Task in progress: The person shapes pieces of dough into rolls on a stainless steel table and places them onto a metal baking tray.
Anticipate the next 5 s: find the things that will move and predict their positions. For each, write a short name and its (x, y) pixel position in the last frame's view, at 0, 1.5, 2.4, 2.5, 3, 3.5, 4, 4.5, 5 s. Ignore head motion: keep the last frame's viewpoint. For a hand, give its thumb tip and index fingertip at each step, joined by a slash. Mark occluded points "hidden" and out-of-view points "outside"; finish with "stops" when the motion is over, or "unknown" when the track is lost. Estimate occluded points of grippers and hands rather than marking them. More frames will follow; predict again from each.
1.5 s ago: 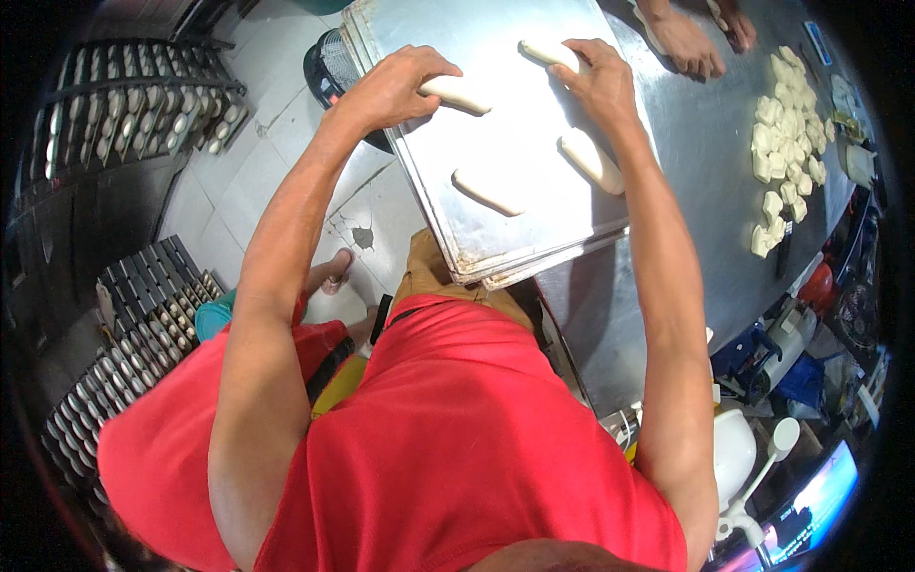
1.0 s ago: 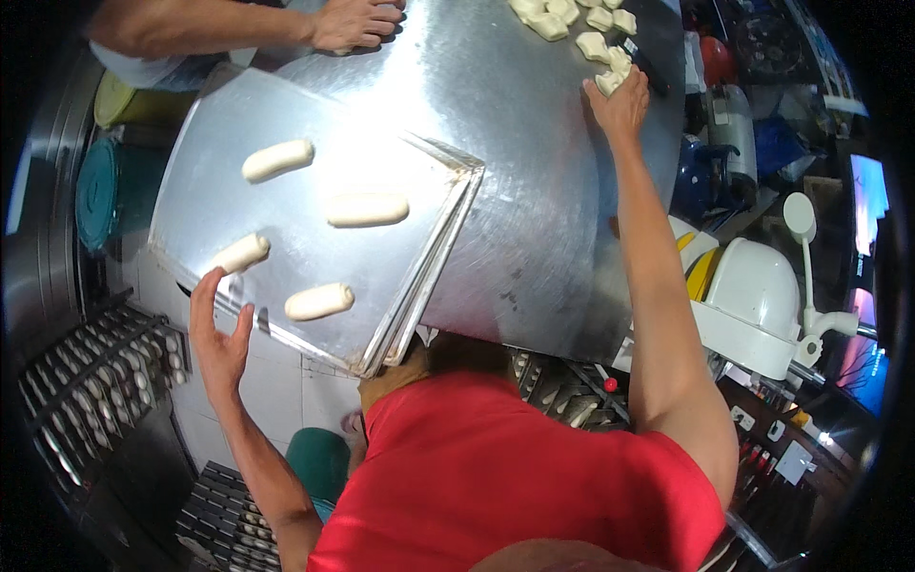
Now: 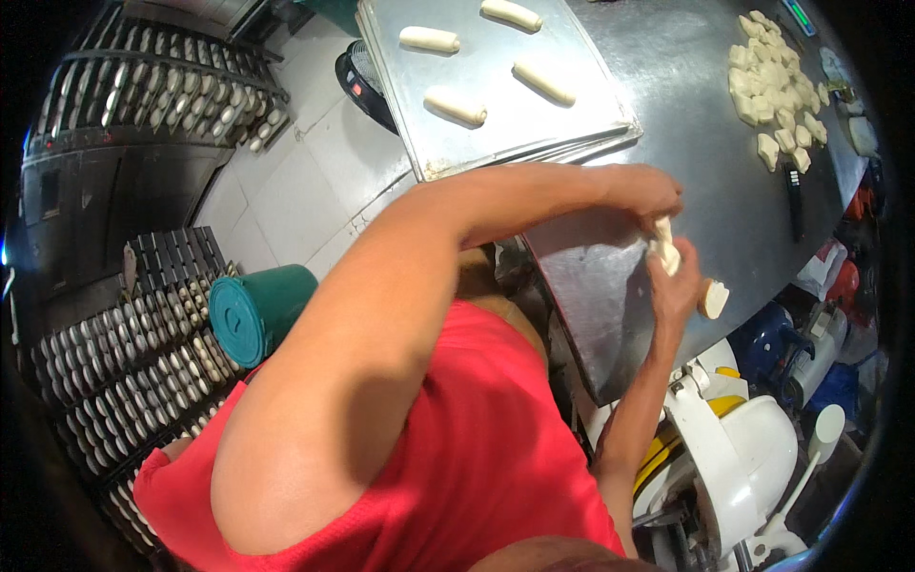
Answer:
piece of dough: (662, 229) (607, 199) (579, 206) (576, 206) (561, 210) (554, 213) (554, 211) (588, 218) (575, 220)
piece of dough: (668, 257) (654, 302) (620, 319) (620, 320) (620, 325) (622, 318) (625, 310) (627, 303) (619, 307)
left hand: (649, 232)/(665, 217) (588, 208)/(601, 183) (617, 248)/(647, 219) (603, 257)/(645, 226) (633, 226)/(640, 215) (609, 223)/(614, 208) (606, 231)/(599, 203) (595, 240)/(603, 204) (565, 248)/(587, 209)
right hand: (652, 256)/(672, 244) (640, 305)/(669, 295) (637, 251)/(671, 243) (631, 262)/(665, 250) (647, 260)/(664, 252) (631, 267)/(638, 283) (624, 277)/(638, 288) (626, 280)/(637, 296) (615, 283)/(633, 293)

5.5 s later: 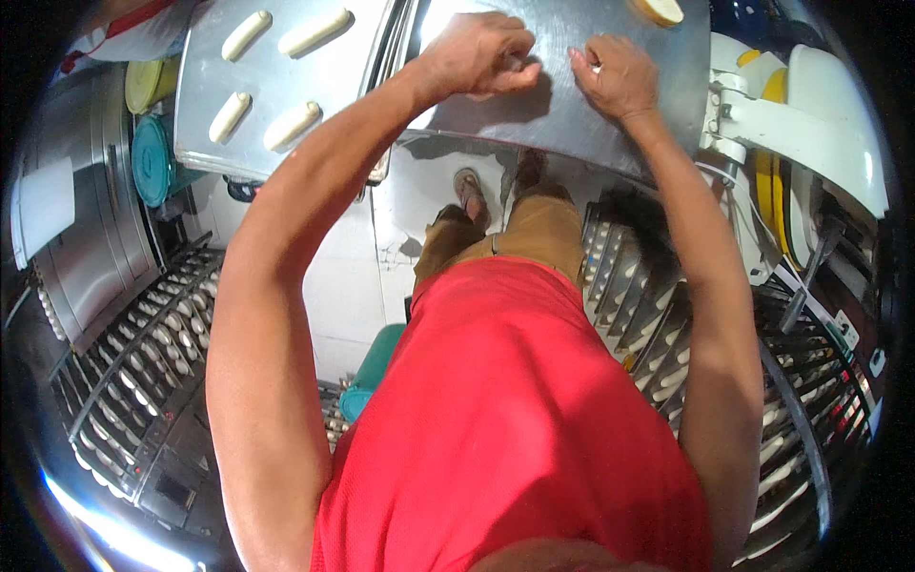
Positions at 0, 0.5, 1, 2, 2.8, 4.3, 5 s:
metal baking tray: (282, 79) (282, 79) (282, 79) (282, 79) (282, 79) (319, 63) (294, 63)
shaped dough roll: (246, 36) (246, 36) (246, 36) (246, 36) (246, 36) (246, 36) (264, 30)
piece of dough: (489, 77) (501, 77) (503, 70) hidden (503, 95) (203, 117) (205, 109)
piece of dough: (595, 67) (593, 93) (594, 89) (603, 63) (605, 96) (204, 48) (216, 36)
left hand: (534, 75)/(519, 55) (530, 106)/(513, 56) (530, 83)/(505, 55) (541, 11)/outside (486, 112)/(485, 82) (237, 146)/(212, 149) (285, 159)/(303, 161)
right hand: (572, 59)/(597, 67) (572, 80)/(598, 77) (570, 75)/(592, 67) (551, 31)/outside (614, 107)/(603, 80) outside outside

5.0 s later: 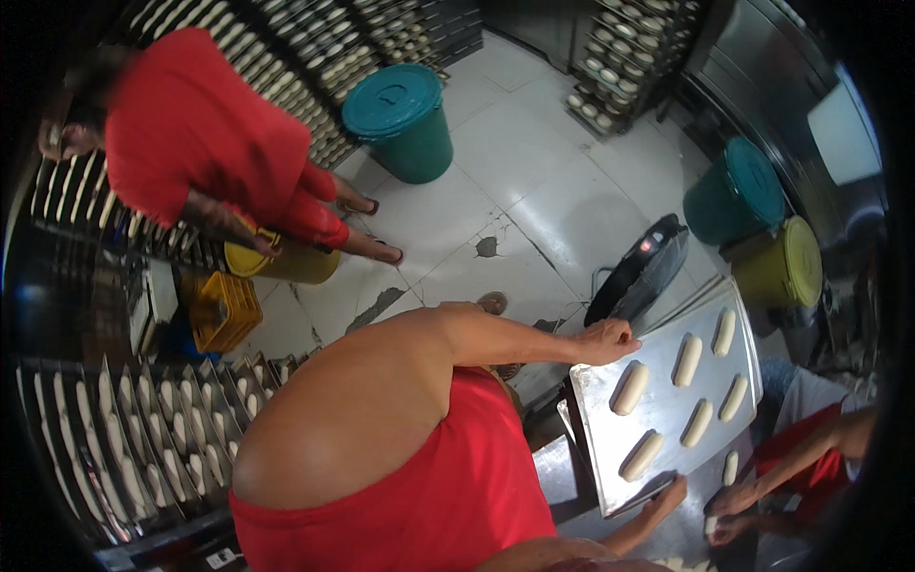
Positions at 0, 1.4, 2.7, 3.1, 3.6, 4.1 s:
metal baking tray: (669, 393) (494, 223) (415, 209) (337, 187) (275, 228) (253, 268)
shaped dough roll: (688, 359) (454, 197) (369, 190) (298, 195) (242, 245) (228, 285)
shaped dough roll: (696, 422) (511, 218) (399, 197) (315, 170) (248, 203) (224, 250)
piece of dough: (723, 332) (470, 134) (385, 132) (291, 159) (226, 236) (220, 292)
piece of dough: (733, 398) (527, 154) (416, 139) (307, 135) (229, 195) (212, 254)
left hand: (638, 348)/(624, 343) (402, 260)/(404, 272) (334, 248)/(340, 257) (280, 251)/(290, 261) (249, 279)/(258, 278) (234, 305)/(238, 300)
right hand: (681, 473)/(675, 473) (605, 258)/(613, 251) (496, 218)/(509, 209) (398, 154)/(408, 158) (286, 175)/(293, 177) (251, 222)/(255, 221)

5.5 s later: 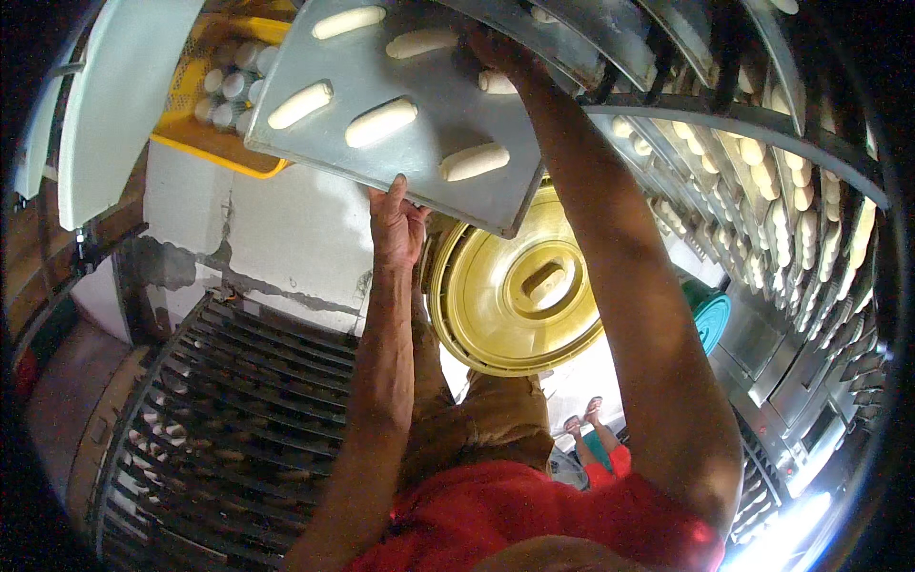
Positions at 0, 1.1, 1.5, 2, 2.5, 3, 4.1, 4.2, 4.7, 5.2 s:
metal baking tray: (403, 93) (411, 105) (418, 91) (482, 48) hidden hidden hidden hidden hidden hidden
shaped dough roll: (380, 122) (361, 107) (381, 91) hidden hidden hidden hidden hidden hidden hidden
shaped dough roll: (422, 43) (403, 38) hidden hidden hidden hidden hidden hidden hidden hidden
piece of dough: (300, 104) (292, 92) (312, 73) hidden hidden hidden hidden hidden hidden hidden
yellow lidded bin: (526, 279) (531, 281) (563, 286) (569, 282) (557, 269) (574, 228) hidden hidden hidden hidden
left hand: (403, 181)/(384, 157) (383, 167)/(367, 141) (401, 144)/(384, 122) (429, 38)/(435, 40) (400, 165)/(405, 177) (473, 395)/(443, 373) outside outside outside (487, 554)/(479, 548)
right hand: (453, 25)/(467, 8) (629, 229)/(626, 238) (654, 277)/(645, 281) (662, 283)/(648, 286) (654, 300)/(660, 292) (592, 346)/(592, 338) (554, 492)/(552, 482) (538, 483)/(536, 474) (434, 529)/(431, 523) (396, 555)/(382, 555)

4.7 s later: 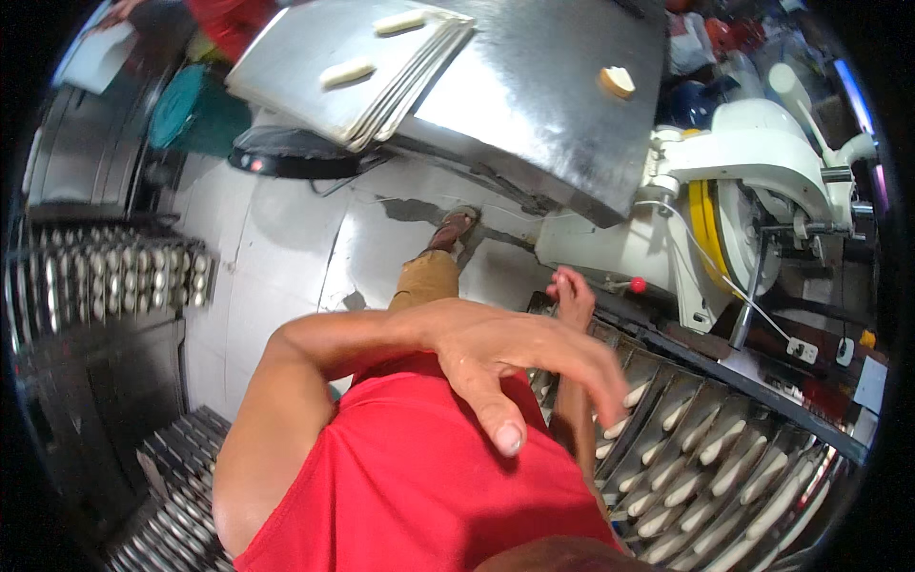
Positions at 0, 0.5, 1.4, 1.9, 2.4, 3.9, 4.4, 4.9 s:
piece of bread sandwich: (616, 82) (623, 81) (737, 82) (612, 483) (644, 172) (628, 75) stops
piece of dough: hidden hidden hidden hidden hidden outside (545, 31) (529, 113)
piece of dough: hidden hidden hidden hidden hidden hidden (551, 44) (565, 117)
left hand: (495, 458)/(602, 423) (479, 223)/(485, 197) (650, 149)/(669, 125) (620, 551)/(673, 547) (698, 40)/(719, 12) outside (540, 57)/(539, 42) (539, 112)/(527, 81)
right hand: (559, 277)/(558, 270) (631, 102)/(651, 104) (662, 165)/(691, 148) (670, 481)/(670, 510) (749, 96)/(753, 117) (643, 90)/(658, 92) (549, 52)/(549, 33) (557, 115)/(577, 92)

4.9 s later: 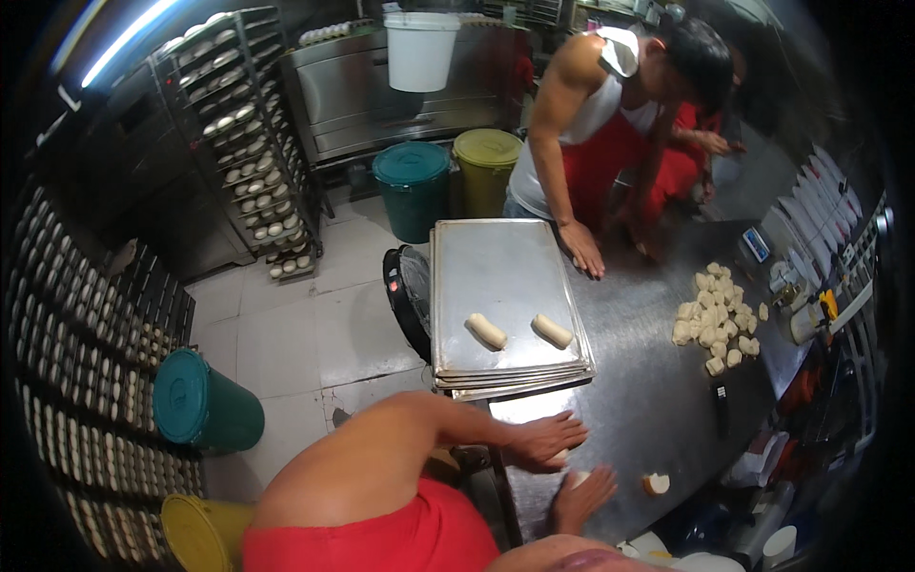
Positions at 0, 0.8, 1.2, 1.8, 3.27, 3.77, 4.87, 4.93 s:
piece of dough: (558, 458) (563, 456) (555, 422) hidden (524, 441) (528, 442) (545, 446) (538, 448)
piece of dough: (579, 479) (575, 474) (587, 496) hidden (563, 507) (568, 502) (569, 502) (561, 505)
left hand: (564, 464)/(582, 435) (553, 462)/(577, 440) (560, 435)/(565, 418) (560, 459)/(579, 438) (557, 449)/(562, 430) (558, 451)/(558, 433) (547, 460)/(554, 441) (536, 467)/(549, 442)
right hand: (574, 474)/(607, 468) (569, 479)/(596, 462) (584, 491)/(613, 487) (572, 475)/(599, 469) (583, 471)/(591, 482) (572, 477)/(584, 489) (568, 487)/(574, 501) (562, 490)/(569, 503)

